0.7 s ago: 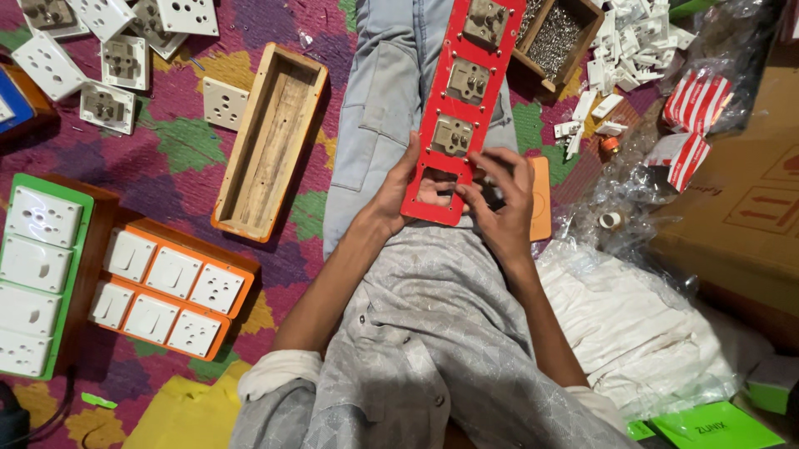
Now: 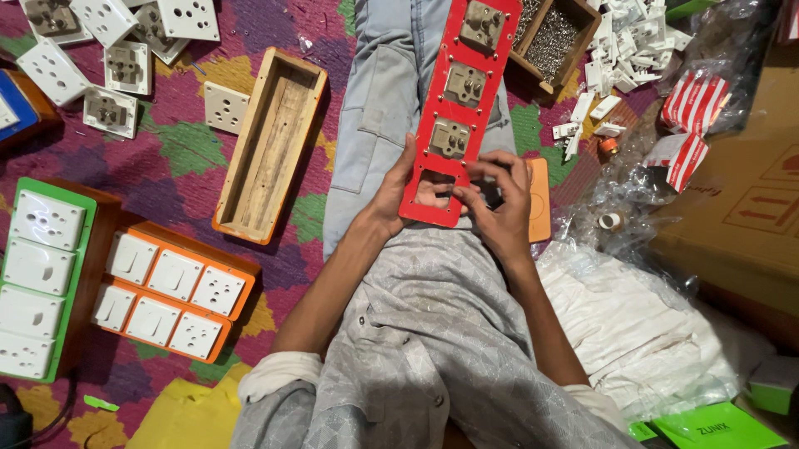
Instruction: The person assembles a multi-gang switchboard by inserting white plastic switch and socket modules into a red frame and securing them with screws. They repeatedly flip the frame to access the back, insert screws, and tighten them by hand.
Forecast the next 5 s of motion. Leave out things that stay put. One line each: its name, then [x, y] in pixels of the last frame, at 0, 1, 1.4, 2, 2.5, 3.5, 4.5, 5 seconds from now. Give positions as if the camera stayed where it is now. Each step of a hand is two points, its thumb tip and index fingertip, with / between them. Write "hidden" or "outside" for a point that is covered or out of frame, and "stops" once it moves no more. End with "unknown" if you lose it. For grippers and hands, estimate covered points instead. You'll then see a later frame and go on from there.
red switchboard frame: [461, 100] [430, 138] [410, 150] [422, 132] [442, 120] [416, 125] [387, 144] [386, 148]
white socket module: [190, 15] [190, 15] [190, 15] [190, 15] [190, 15] [309, 28] [476, 138] [477, 145]
left hand: [403, 135]/[464, 148] [441, 175]/[437, 148] [441, 173]/[438, 156] [444, 148]/[442, 132] [449, 135]/[457, 124] [444, 147]/[444, 126] [429, 162]/[421, 141] [427, 169]/[418, 148]
right hand: [456, 190]/[467, 168] [556, 144]/[527, 143] [524, 127]/[496, 131] [507, 115]/[499, 115] [288, 119]/[278, 90] [335, 26]/[314, 3] [550, 90]/[549, 78] [511, 33]/[519, 23]

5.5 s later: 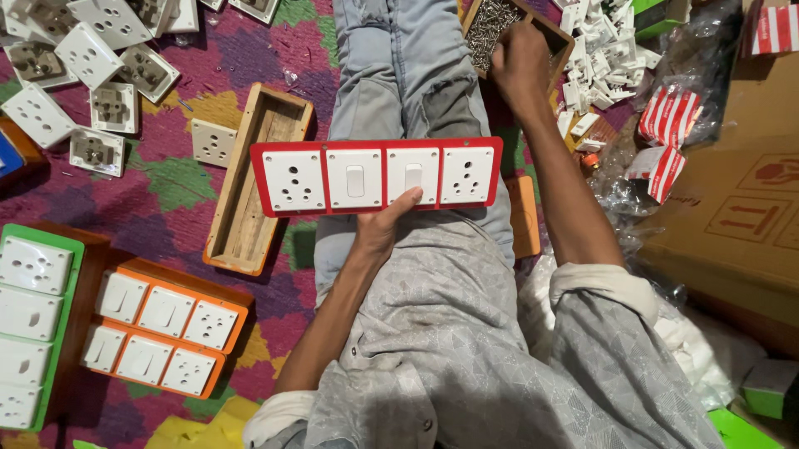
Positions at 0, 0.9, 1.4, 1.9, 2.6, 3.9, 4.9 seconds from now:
red switchboard frame: [377, 176] [378, 173] [379, 171] [380, 172] [377, 171] [384, 169] [377, 226]
white socket module: [467, 175] [466, 170] [466, 167] [466, 168] [465, 168] [463, 165] [439, 219]
small metal screw: hidden hidden hidden [508, 42] [489, 145] hidden hidden
left hand: [415, 196]/[406, 171] [419, 192]/[410, 170] [418, 190]/[409, 169] [418, 189]/[408, 167] [420, 189]/[409, 165] [407, 194]/[412, 176] [427, 254]/[440, 181]
right hand: [499, 43]/[503, 37] [521, 38]/[524, 39] [492, 56]/[493, 47] [516, 34]/[515, 38] [501, 143]/[500, 145] [502, 156]/[473, 167] [471, 196]/[443, 212]

